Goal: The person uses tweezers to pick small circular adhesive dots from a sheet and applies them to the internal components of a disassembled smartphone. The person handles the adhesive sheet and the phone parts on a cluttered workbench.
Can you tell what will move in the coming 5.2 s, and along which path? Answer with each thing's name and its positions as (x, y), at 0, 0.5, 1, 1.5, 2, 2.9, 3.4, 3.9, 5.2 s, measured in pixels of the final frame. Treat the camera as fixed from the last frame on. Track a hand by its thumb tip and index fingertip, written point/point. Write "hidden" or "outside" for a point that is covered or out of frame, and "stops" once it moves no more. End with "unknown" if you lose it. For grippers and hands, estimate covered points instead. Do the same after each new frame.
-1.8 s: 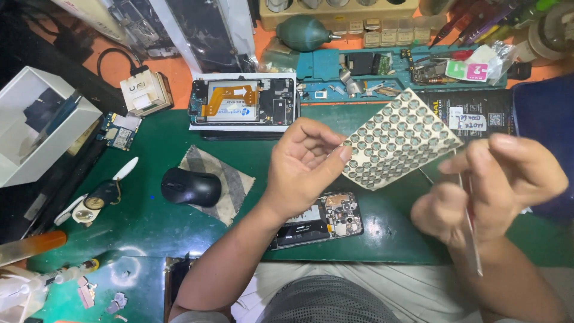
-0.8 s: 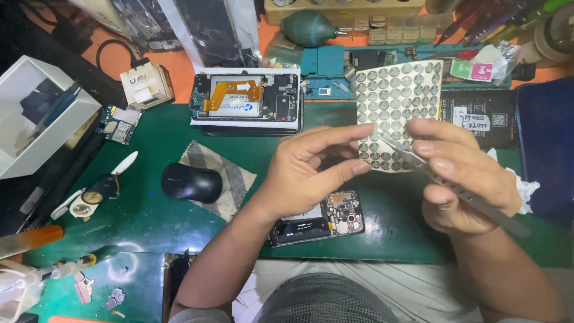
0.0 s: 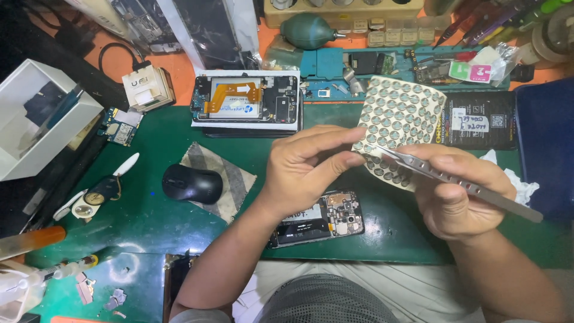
sheet of grey round stickers: (399, 130) (389, 149) (400, 129) (380, 168) (373, 173) (362, 168) (358, 164) (358, 164) (365, 169)
metal tweezers: (457, 182) (451, 168) (463, 176) (465, 167) (442, 199) (436, 203) (433, 204) (434, 204) (454, 206)
left hand: (358, 157)/(357, 134) (358, 176)/(358, 144) (355, 163)/(351, 134) (354, 172)/(356, 148) (349, 158)/(347, 147) (348, 159)/(350, 148) (349, 161)/(349, 152) (350, 161)/(350, 153) (350, 165)/(345, 137)
right hand: (451, 191)/(439, 162) (452, 175)/(431, 157) (442, 183)/(438, 162) (457, 176)/(444, 153) (425, 200)/(419, 179) (417, 201)/(409, 182) (416, 203)/(407, 186) (416, 205)/(407, 187) (442, 207)/(429, 188)

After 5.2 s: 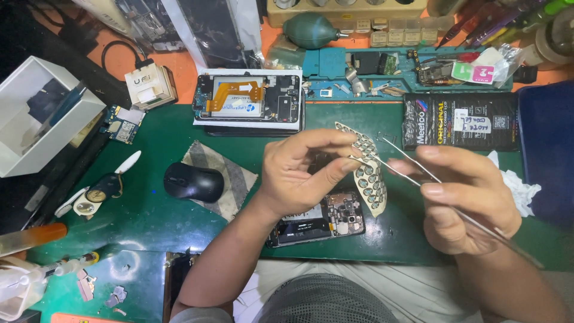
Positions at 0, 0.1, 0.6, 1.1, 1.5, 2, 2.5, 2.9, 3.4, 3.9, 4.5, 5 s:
sheet of grey round stickers: (367, 169) (373, 168) (380, 181) stops
metal tweezers: (456, 206) (460, 198) (461, 215) (462, 214) (463, 215) (464, 217) (465, 220) (464, 220) (460, 222) (460, 221) (463, 223) (466, 221)
left hand: (352, 165)/(347, 137) (359, 165)/(358, 156) (363, 166)/(366, 159) (364, 167)/(367, 161) (364, 169)/(366, 162) stops
right hand: (444, 208)/(430, 189) (446, 197)/(442, 181) (425, 207)/(427, 183) (429, 207)/(424, 187) (430, 208)/(422, 190) (430, 210)/(423, 192) (429, 209)/(423, 192) (430, 208)/(421, 193) (427, 209)/(418, 194) (426, 210)/(420, 193) (430, 210)/(423, 195) (433, 206)/(424, 191)

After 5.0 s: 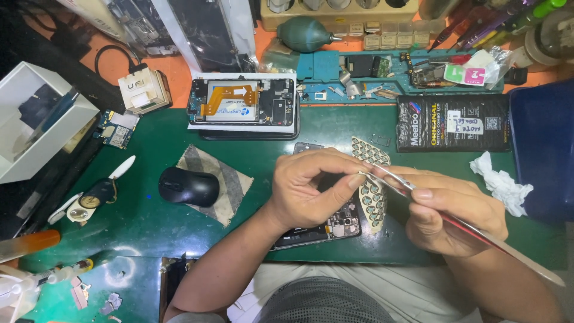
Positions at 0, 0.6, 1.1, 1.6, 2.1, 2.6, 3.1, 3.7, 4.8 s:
sheet of grey round stickers: (371, 186) (372, 185) (382, 167) (372, 149) (372, 156) (368, 167) (378, 152) (371, 144) (349, 126)
metal tweezers: (457, 223) (461, 224) (449, 231) (433, 231) (429, 231) (427, 231) (500, 190) (479, 148) (410, 194)
left hand: (360, 176)/(362, 169) (362, 176)/(363, 172) (358, 178)/(352, 166) (349, 179)/(342, 172) (349, 180)/(341, 173) (351, 181)/(343, 175) (340, 185)/(331, 180) (351, 160)/(332, 101) (348, 157)/(341, 149)
right hand: (425, 209)/(416, 194) (428, 213)/(419, 197) (412, 217)/(417, 198) (404, 229)/(400, 196) (396, 227)/(390, 197) (399, 229)/(394, 199) (480, 182)/(461, 163) (393, 157)/(432, 168) (365, 171)/(383, 141)

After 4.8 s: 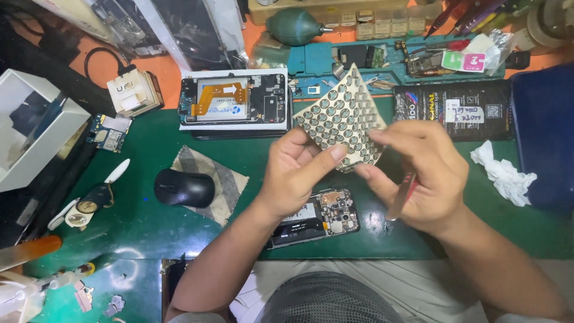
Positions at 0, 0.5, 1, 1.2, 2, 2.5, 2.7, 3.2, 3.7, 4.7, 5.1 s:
sheet of grey round stickers: (341, 121) (337, 137) (341, 139) (337, 139) (337, 141) (344, 149) (347, 153) (350, 155) (343, 145) (332, 149) (332, 152)
metal tweezers: (405, 190) (413, 175) (423, 179) (421, 183) (416, 176) (418, 171) (421, 169) (414, 176) (437, 167) (425, 193) (423, 196)
left hand: (341, 153)/(334, 145) (348, 156)/(325, 165) (352, 161)/(342, 155) (350, 158)/(342, 153) (354, 156)/(346, 150) (359, 160)/(353, 157) (362, 165)/(355, 160) (363, 166)/(356, 164) (354, 163)/(338, 160) (340, 151)/(332, 137) (339, 150)/(328, 139)
right hand: (358, 167)/(376, 135) (360, 161)/(359, 148) (367, 161)/(364, 152) (364, 164)/(363, 152) (364, 160)/(365, 151) (368, 163)/(368, 156) (370, 162)/(370, 158) (369, 164)/(372, 162) (393, 154)/(377, 151) (381, 179)/(390, 162) (385, 179)/(387, 167)

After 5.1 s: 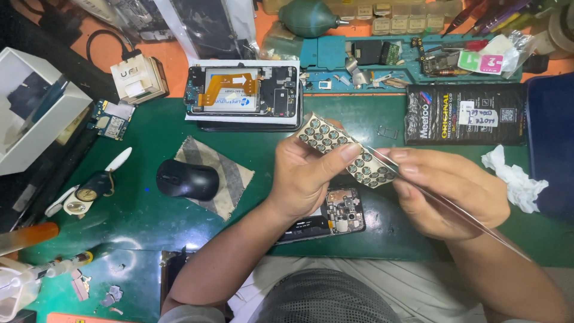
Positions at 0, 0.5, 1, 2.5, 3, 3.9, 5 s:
sheet of grey round stickers: (346, 151) (346, 150) (347, 152) (344, 150) (343, 149) (348, 147) (529, 208)
metal tweezers: (441, 201) (445, 203) (449, 204) (443, 209) (443, 209) (497, 231) outside
blue tape dispenser: (552, 139) (552, 139) (552, 139) (552, 139) (552, 139) (552, 139) outside
left hand: (354, 149)/(343, 138) (355, 150)/(343, 141) (357, 152)/(345, 143) (355, 155)/(354, 132) (353, 155)/(356, 129) (354, 162)/(362, 100) (501, 217)/(558, 234)
right hand: (400, 182)/(404, 169) (400, 183)/(402, 171) (403, 181)/(404, 171) (398, 187)/(399, 175) (397, 188)/(401, 176) (456, 194)/(428, 180) outside

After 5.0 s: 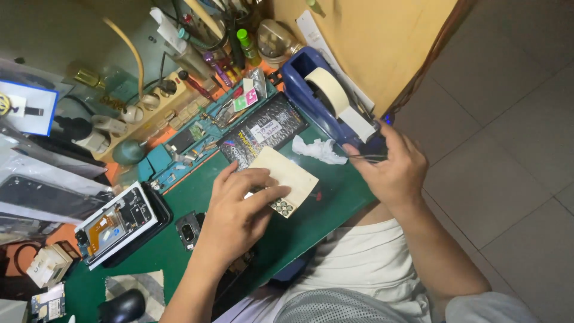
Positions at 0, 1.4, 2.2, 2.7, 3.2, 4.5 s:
sheet of grey round stickers: (282, 180) (303, 168) (278, 175) stops
metal tweezers: (366, 157) (382, 154) (329, 206) (183, 170) (202, 179) (171, 243)
yellowish sheet of green round stickers: hidden (360, 115) (260, 216) (154, 207) (168, 214) (156, 207)
left hand: (266, 200)/(285, 191) (286, 186)/(304, 175) (246, 235)/(245, 223) (134, 225)/(150, 231) (163, 226)/(155, 201) (151, 229)/(151, 216)
right hand: (347, 147)/(378, 124) (376, 132)/(377, 134) (302, 203)/(294, 205) (174, 190)/(174, 191) (176, 183)/(172, 179) (150, 249)/(144, 224)

